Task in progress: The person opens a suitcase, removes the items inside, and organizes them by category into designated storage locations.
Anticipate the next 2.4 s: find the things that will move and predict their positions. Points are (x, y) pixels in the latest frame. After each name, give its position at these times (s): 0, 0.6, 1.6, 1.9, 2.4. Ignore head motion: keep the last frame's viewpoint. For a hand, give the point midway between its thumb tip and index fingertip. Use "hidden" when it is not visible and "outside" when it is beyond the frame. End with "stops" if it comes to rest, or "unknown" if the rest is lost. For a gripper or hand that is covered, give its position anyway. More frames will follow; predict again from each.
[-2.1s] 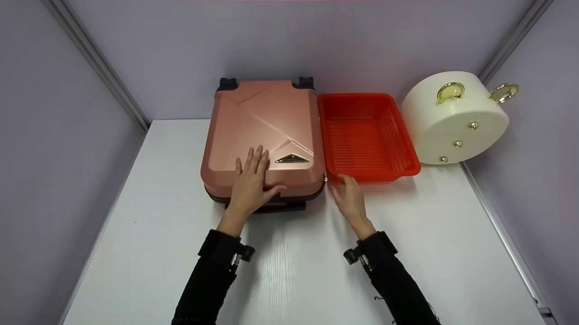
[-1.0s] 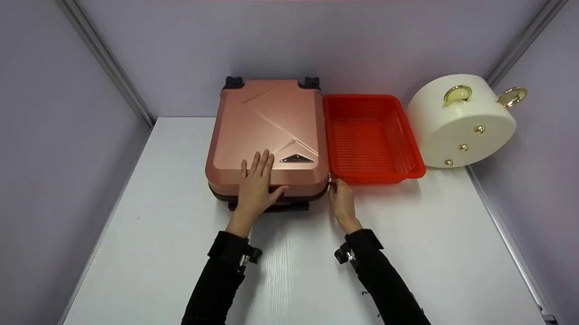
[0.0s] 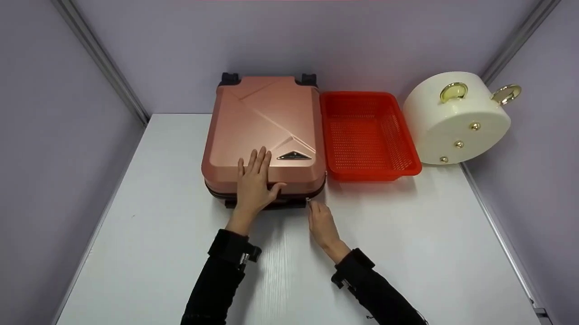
left hand: (276, 167) (276, 167) (279, 191) (282, 204) (281, 203)
right hand: (307, 208) (285, 209) (298, 168) (289, 159) (280, 167)

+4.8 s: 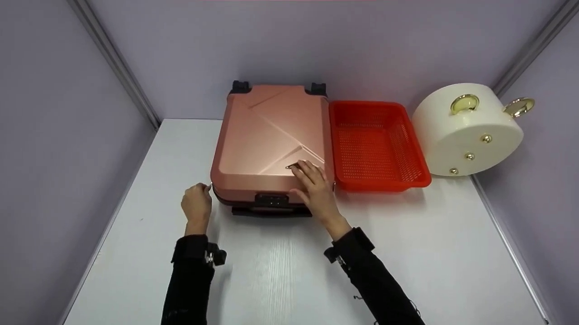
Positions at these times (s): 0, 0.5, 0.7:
left hand: (206, 188) (208, 153) (222, 140)
right hand: (290, 179) (299, 195) (307, 197)

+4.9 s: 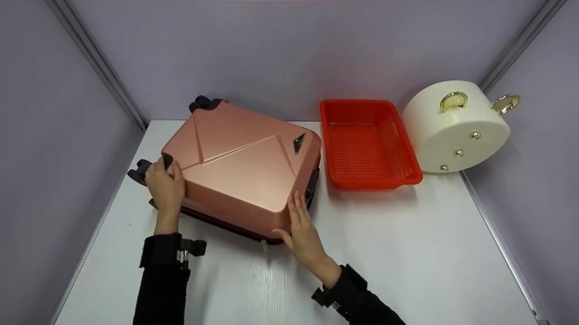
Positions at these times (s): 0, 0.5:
left hand: (167, 159) (181, 166)
right hand: (280, 214) (303, 194)

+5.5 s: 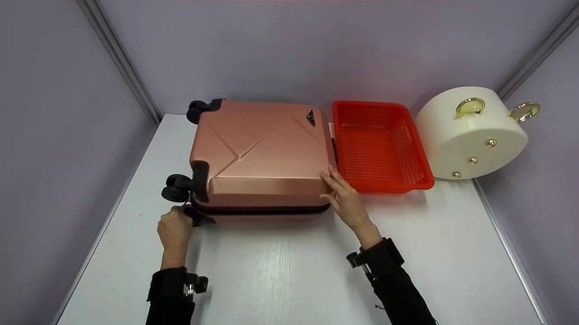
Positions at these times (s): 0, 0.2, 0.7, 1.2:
left hand: (181, 214) (181, 211) (159, 197) (196, 151)
right hand: (319, 185) (320, 185) (320, 188) (316, 205)

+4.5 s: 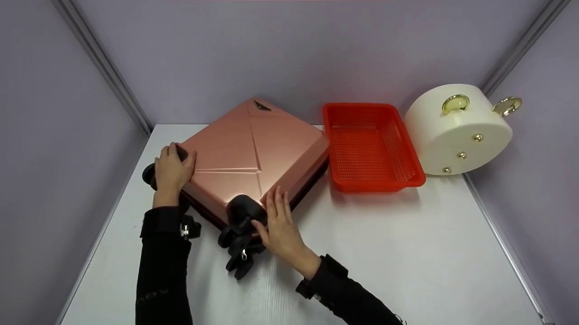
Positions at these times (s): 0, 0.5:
right hand: (261, 206) (278, 199)

